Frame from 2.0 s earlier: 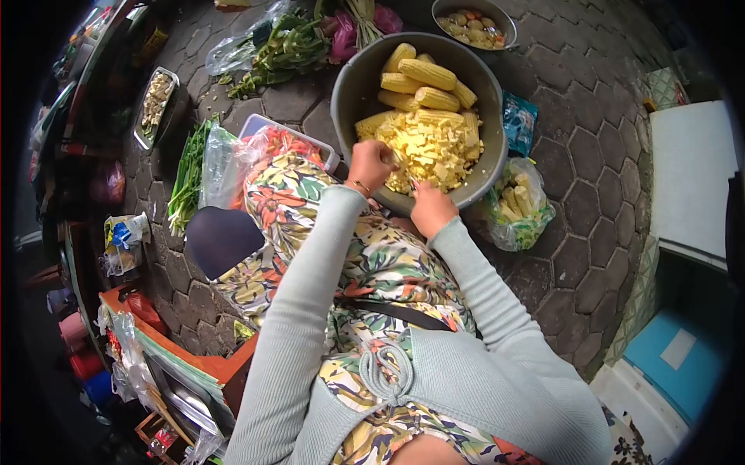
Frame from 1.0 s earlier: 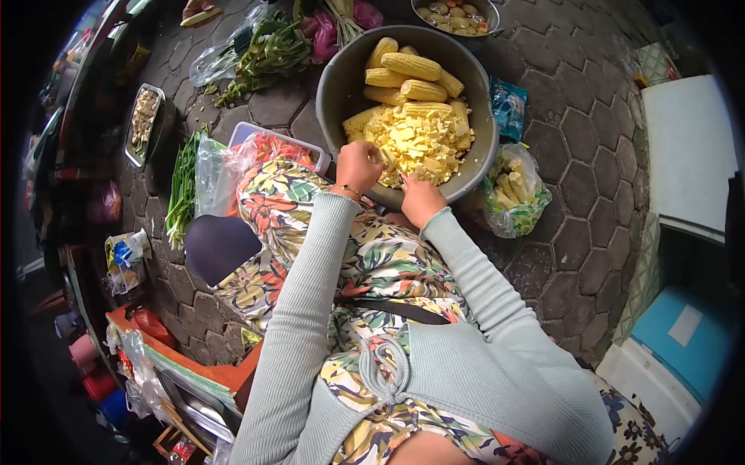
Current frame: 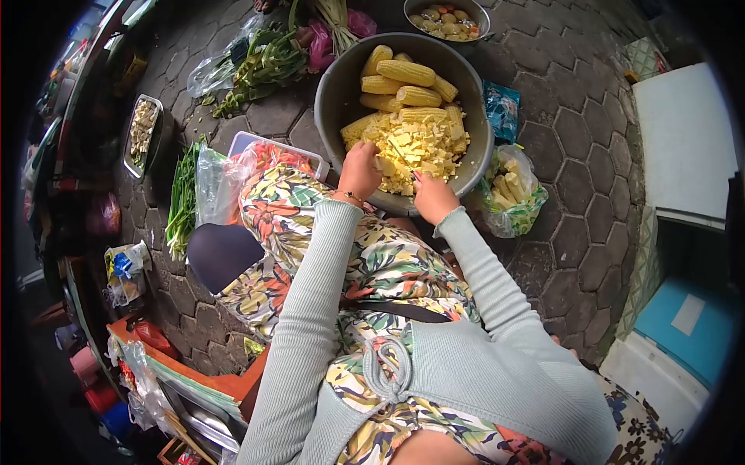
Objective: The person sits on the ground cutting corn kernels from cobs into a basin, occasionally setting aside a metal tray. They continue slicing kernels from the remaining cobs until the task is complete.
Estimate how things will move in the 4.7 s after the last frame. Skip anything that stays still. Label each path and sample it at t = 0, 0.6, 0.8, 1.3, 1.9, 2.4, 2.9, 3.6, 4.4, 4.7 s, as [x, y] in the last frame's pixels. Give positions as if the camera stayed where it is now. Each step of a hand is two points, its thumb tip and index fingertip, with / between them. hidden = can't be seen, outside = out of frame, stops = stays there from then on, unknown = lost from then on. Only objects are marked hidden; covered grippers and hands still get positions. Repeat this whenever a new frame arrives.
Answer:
red-handled knife: [406, 166] [394, 177] [393, 174] [395, 188] [400, 176] [404, 166] [395, 180] [418, 183] [421, 157] [421, 170]
partly cut corn cob: [382, 165] [383, 171] [383, 172] [379, 176] [377, 175] [378, 170] [378, 173] [384, 181] [407, 186] [403, 181]
left hand: [381, 171]/[377, 156] [384, 176]/[374, 165] [384, 175]/[374, 165] [379, 178]/[368, 169] [371, 175]/[360, 168] [372, 162]/[355, 162] [371, 160]/[357, 165] [379, 171]/[368, 162] [394, 205]/[395, 193] [391, 192]/[388, 182]
right hand: [418, 188]/[425, 187] [401, 192]/[411, 192] [402, 191]/[410, 189] [402, 199]/[407, 197] [404, 191]/[408, 189] [413, 183]/[420, 184] [401, 188]/[406, 185] [426, 198]/[438, 201] [426, 187]/[431, 170] [424, 194]/[430, 180]

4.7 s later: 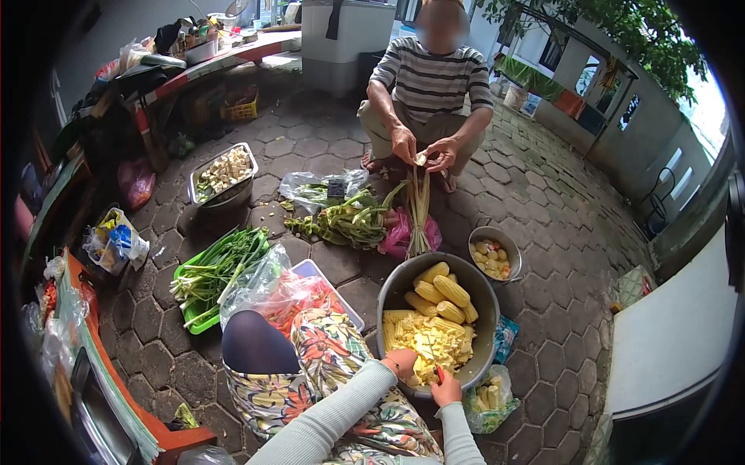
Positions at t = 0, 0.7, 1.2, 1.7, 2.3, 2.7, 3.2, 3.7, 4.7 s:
empty rectangular steel tray: [105, 413] [105, 413] [105, 413] [105, 413] [105, 413] [105, 413] [105, 420] [116, 429] [344, 228]
left hand: [410, 372]/[408, 364] [410, 370]/[408, 365] [408, 369]/[408, 365] [407, 368]/[408, 365] [413, 367]/[413, 362] [423, 360]/[423, 348] unknown

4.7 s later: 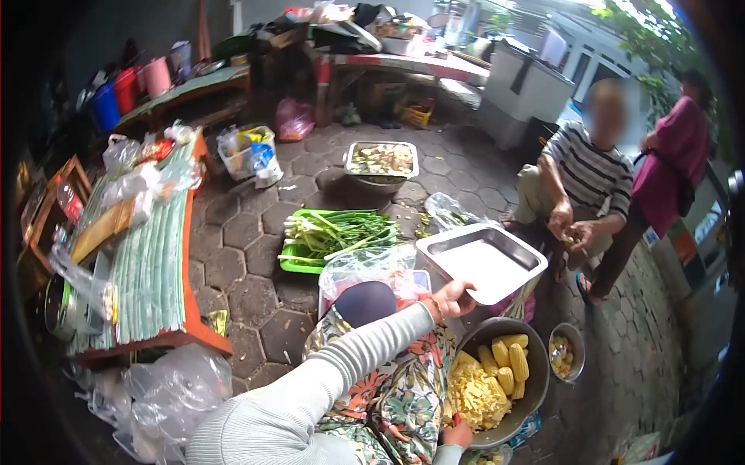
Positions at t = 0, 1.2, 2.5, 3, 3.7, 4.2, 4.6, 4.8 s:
red-handled knife: [458, 413] [457, 411] [456, 411] [455, 411] [456, 411] [475, 415] [479, 418] [481, 421]
empty rectangular steel tray: [482, 262] [466, 273] [474, 271] [473, 270] [484, 215] stops
left hand: [477, 285]/[478, 286] [466, 295]/[463, 298] [470, 302]/[468, 300] [469, 301]/[468, 300] [477, 299]/[469, 297] [464, 372]/[473, 366] [449, 419]/[449, 421] [457, 401]/[460, 402]

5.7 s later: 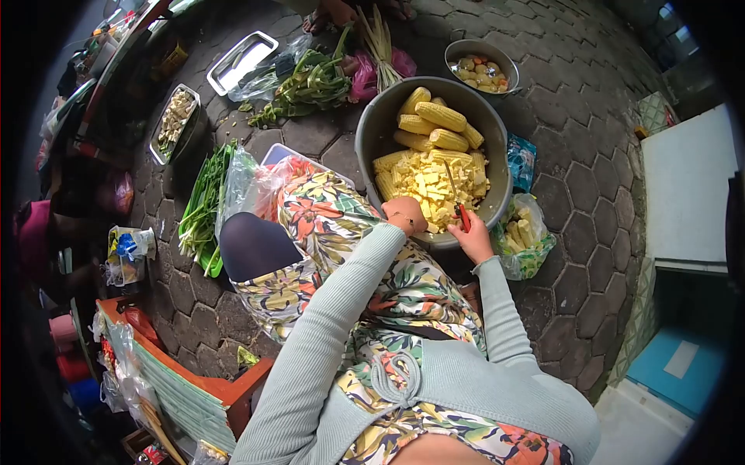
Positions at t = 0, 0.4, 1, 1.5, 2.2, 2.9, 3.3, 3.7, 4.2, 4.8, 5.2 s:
red-handled knife: [458, 203] [447, 205] [426, 207] [420, 204] [424, 207] [430, 209] [426, 211] [419, 211] [434, 214] [421, 206] [420, 209]
partly cut corn cob: [423, 221] [402, 199] [404, 191] [399, 196] [408, 199] stops
left hand: [419, 225]/[409, 218] [402, 197]/[393, 187] [399, 197]/[393, 184] [397, 194]/[396, 185] [400, 195]/[398, 189] [398, 199]/[391, 191] [405, 199]/[399, 189] [403, 199]/[397, 194] [396, 194]/[399, 184] [406, 199]/[398, 185] [409, 199]/[400, 185]
right hand: [450, 226]/[455, 217] [444, 223]/[451, 216] [427, 223]/[434, 223] [427, 216]/[433, 215] [436, 218]/[438, 217] [441, 217]/[446, 216] [431, 223]/[436, 222] [424, 223]/[430, 223] [442, 224]/[446, 222] [424, 220]/[432, 222] [425, 222]/[433, 225]

